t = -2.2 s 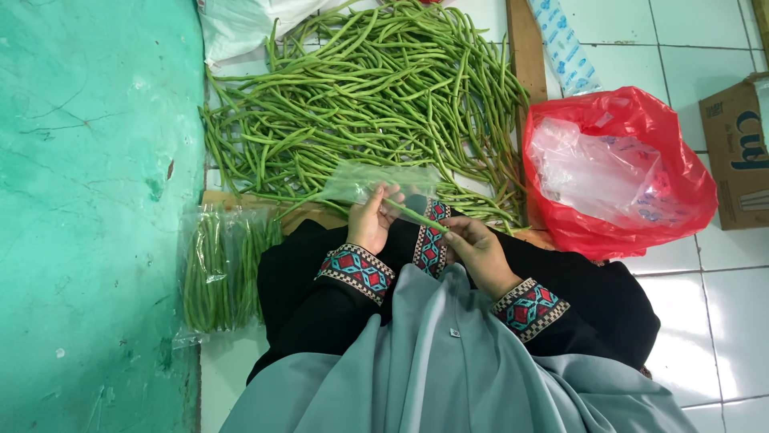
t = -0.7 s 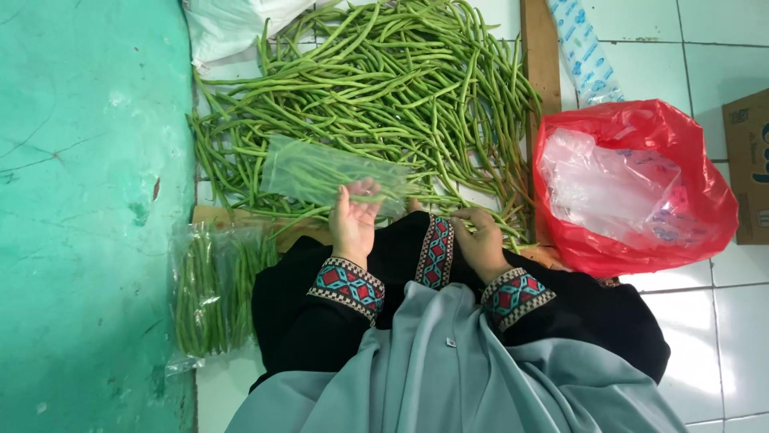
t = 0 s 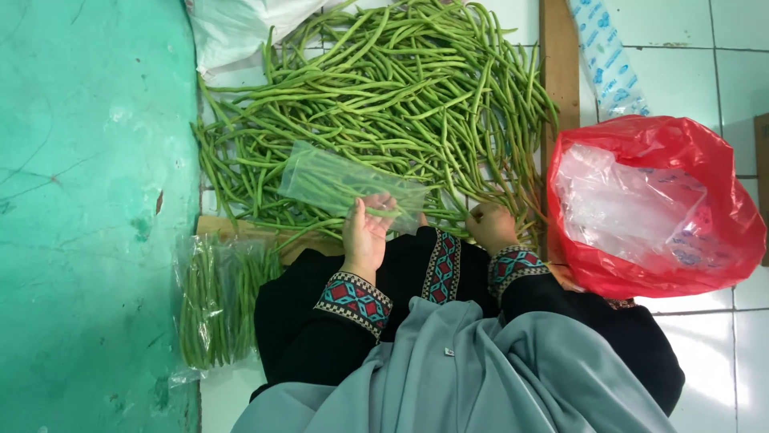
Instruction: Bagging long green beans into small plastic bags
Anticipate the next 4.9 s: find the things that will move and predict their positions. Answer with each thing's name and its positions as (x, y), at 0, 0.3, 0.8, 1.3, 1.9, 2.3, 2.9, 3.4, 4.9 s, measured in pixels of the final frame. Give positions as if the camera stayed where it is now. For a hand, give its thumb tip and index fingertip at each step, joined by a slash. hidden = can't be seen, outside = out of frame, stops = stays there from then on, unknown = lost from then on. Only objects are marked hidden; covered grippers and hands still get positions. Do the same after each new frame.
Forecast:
small clear plastic bag: (351, 189) (348, 192) (346, 205) (352, 195) (335, 200) (332, 207) (341, 213) (383, 213) (364, 202)
long green bean: hidden hidden hidden (479, 219) (503, 228) (469, 258) (464, 259) (407, 244) hidden
left hand: (356, 196)/(376, 196) (354, 200)/(372, 197) (353, 213)/(372, 210) (360, 205)/(378, 201) (345, 206)/(364, 201) (341, 212)/(359, 205) (354, 215)/(368, 216) (393, 225)/(401, 225) (359, 212)/(374, 198)
right hand: (468, 217)/(472, 215) (490, 226)/(488, 213) (475, 216)/(474, 211) (471, 230)/(480, 227) (523, 275)/(525, 264) (513, 296)/(517, 287) (508, 296)/(510, 287) (452, 269)/(450, 255) (514, 250)/(521, 240)

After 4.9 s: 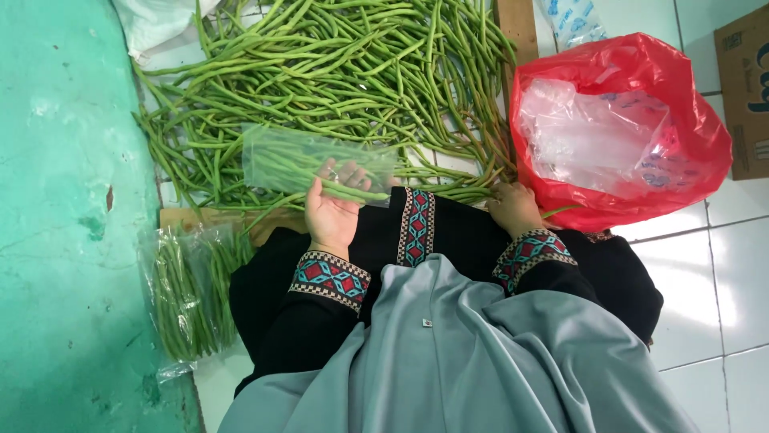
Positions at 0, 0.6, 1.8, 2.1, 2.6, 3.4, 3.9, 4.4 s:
small clear plastic bag: (320, 166) (312, 160) (296, 176) (288, 180) (292, 177) (326, 171) (267, 163) (262, 156)
long green bean: hidden hidden (448, 186) (451, 191) (438, 200) (324, 179) hidden hidden
left hand: (315, 177)/(329, 161) (309, 175)/(323, 156) (291, 186)/(306, 166) (281, 188)/(297, 165) (285, 188)/(301, 167) (316, 180)/(335, 167) (261, 178)/(275, 158) (258, 171)/(270, 153)
right hand: (485, 199)/(492, 188) (426, 175)/(431, 169) (523, 201)/(525, 189) (537, 218)/(540, 205) (516, 217)/(517, 205) (374, 196)/(381, 187) (399, 159)/(396, 151) (370, 162)/(374, 150)

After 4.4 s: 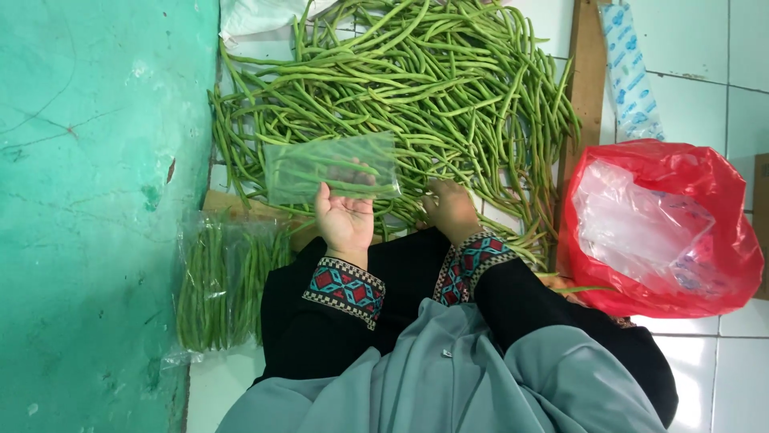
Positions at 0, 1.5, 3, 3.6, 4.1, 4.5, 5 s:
small clear plastic bag: (332, 170) (356, 185) (350, 178) (346, 171) (344, 174) (355, 183) (373, 200)
long green bean: hidden hidden hidden hidden (442, 192) (499, 210) (492, 244)
left hand: (324, 183)/(340, 168) (352, 197)/(372, 189) (341, 185)/(363, 178) (336, 178)/(355, 166) (337, 178)/(354, 170) (350, 185)/(370, 179) (367, 200)/(389, 197)
right hand: (423, 198)/(428, 187) (580, 271)/(587, 262) (480, 194)/(479, 187) (448, 185)/(452, 173) (465, 206)/(468, 198) (550, 234)/(553, 227) (571, 274)/(573, 265)

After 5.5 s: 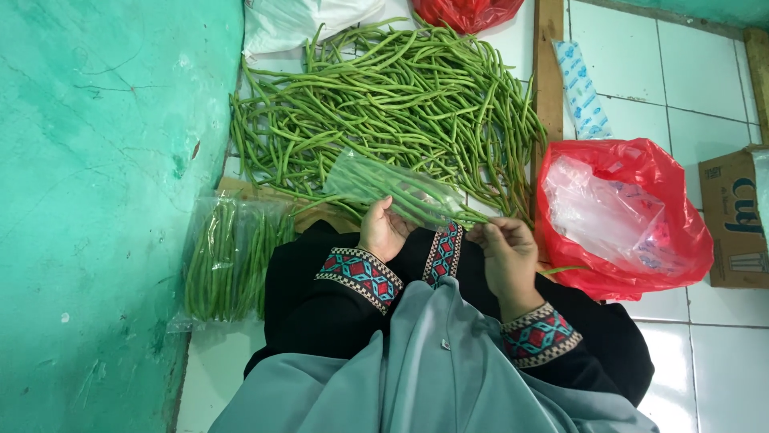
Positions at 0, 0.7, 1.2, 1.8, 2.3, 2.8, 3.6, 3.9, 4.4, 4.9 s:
small clear plastic bag: (389, 190) (361, 166) (348, 153) (349, 153) (362, 169) (396, 201) (449, 250) (459, 258) (473, 264) (535, 258)
long green bean: hidden hidden hidden (426, 190) (482, 194) (514, 211) (472, 241) hidden hidden hidden
left hand: (387, 195)/(404, 193) (352, 165)/(369, 174) (339, 162)/(354, 152) (342, 165)/(358, 155) (360, 173)/(381, 167) (390, 207)/(409, 198) (439, 244)/(466, 240) (442, 258)/(467, 260) (441, 254)/(470, 268) (478, 297)/(473, 239)
right hand: (489, 226)/(493, 220) (455, 192)/(453, 184) (456, 191)/(457, 186) (447, 202)/(444, 195) (517, 212)/(518, 211) (565, 239)/(568, 234) (521, 270)/(528, 262) (506, 267)/(511, 259) (520, 272)/(520, 260) (565, 250)/(562, 242)

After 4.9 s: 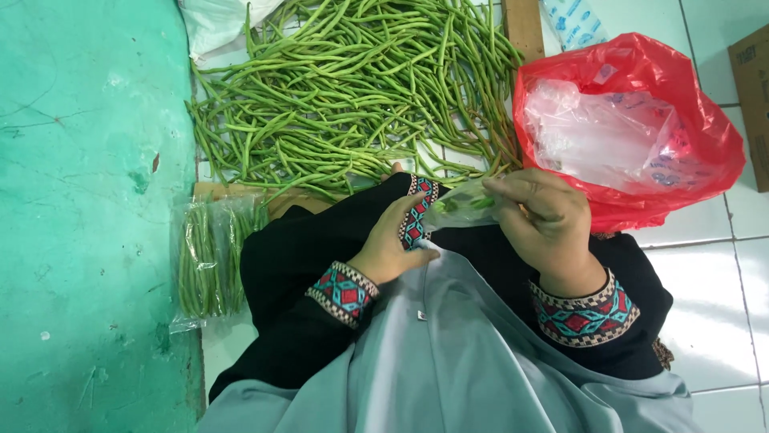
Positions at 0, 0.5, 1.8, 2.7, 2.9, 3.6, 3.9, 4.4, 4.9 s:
small clear plastic bag: (464, 207) (431, 192) (420, 183) (462, 210) (458, 217) (357, 153) (298, 135) (272, 138) (285, 133)
left hand: (438, 257)/(423, 198) (439, 231)/(440, 220) (436, 232)/(431, 214) (446, 232)/(445, 236) (438, 231)/(440, 232) (360, 176)/(357, 187) (311, 156)/(304, 149) (285, 158)/(279, 156) (296, 152)/(294, 149)
right hand: (497, 192)/(486, 184) (483, 204)/(486, 171) (442, 246)/(445, 241) (453, 232)/(463, 239) (452, 233)/(466, 241) (457, 215)/(454, 209) (443, 192)/(442, 187) (379, 170)/(388, 171) (424, 159)/(426, 150)

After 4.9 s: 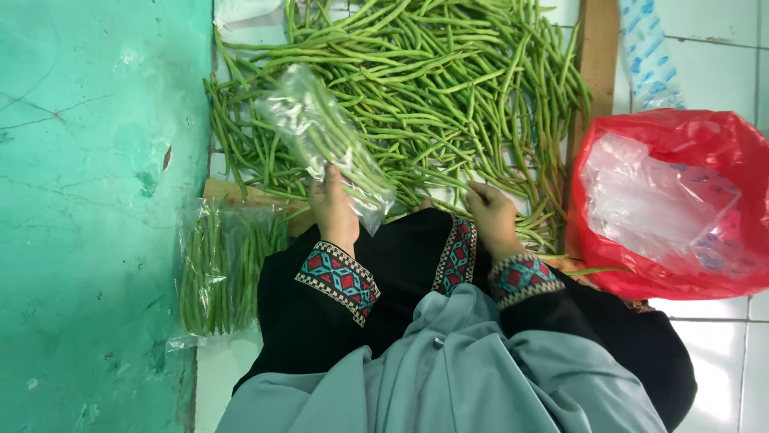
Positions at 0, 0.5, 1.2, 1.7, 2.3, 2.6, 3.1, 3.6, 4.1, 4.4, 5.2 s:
small clear plastic bag: (327, 146) (412, 203) (496, 275) (539, 317) (541, 330) (539, 339) (533, 328) (519, 340) (489, 288) (485, 286) (507, 291)
long green bean: (447, 179) (547, 208) (721, 327) (759, 362) (638, 342) (581, 349) (559, 346) hidden hidden hidden hidden
left hand: (336, 170)/(332, 163) (398, 205)/(401, 191) (461, 295)/(476, 282) (491, 338)/(510, 324) (494, 345)/(516, 325) (502, 342)/(529, 334) (491, 335)/(517, 331) (480, 326)/(503, 325) (457, 290)/(474, 285) (455, 283)/(470, 279) (486, 316)/(486, 298)
right hand: (469, 194)/(472, 183) (563, 238)/(575, 231) outside outside (723, 361)/(712, 349) (609, 351)/(622, 331) (624, 344)/(629, 335) (559, 324)/(558, 321) (548, 302)/(544, 266) (491, 303)/(494, 298) (501, 313)/(510, 308)

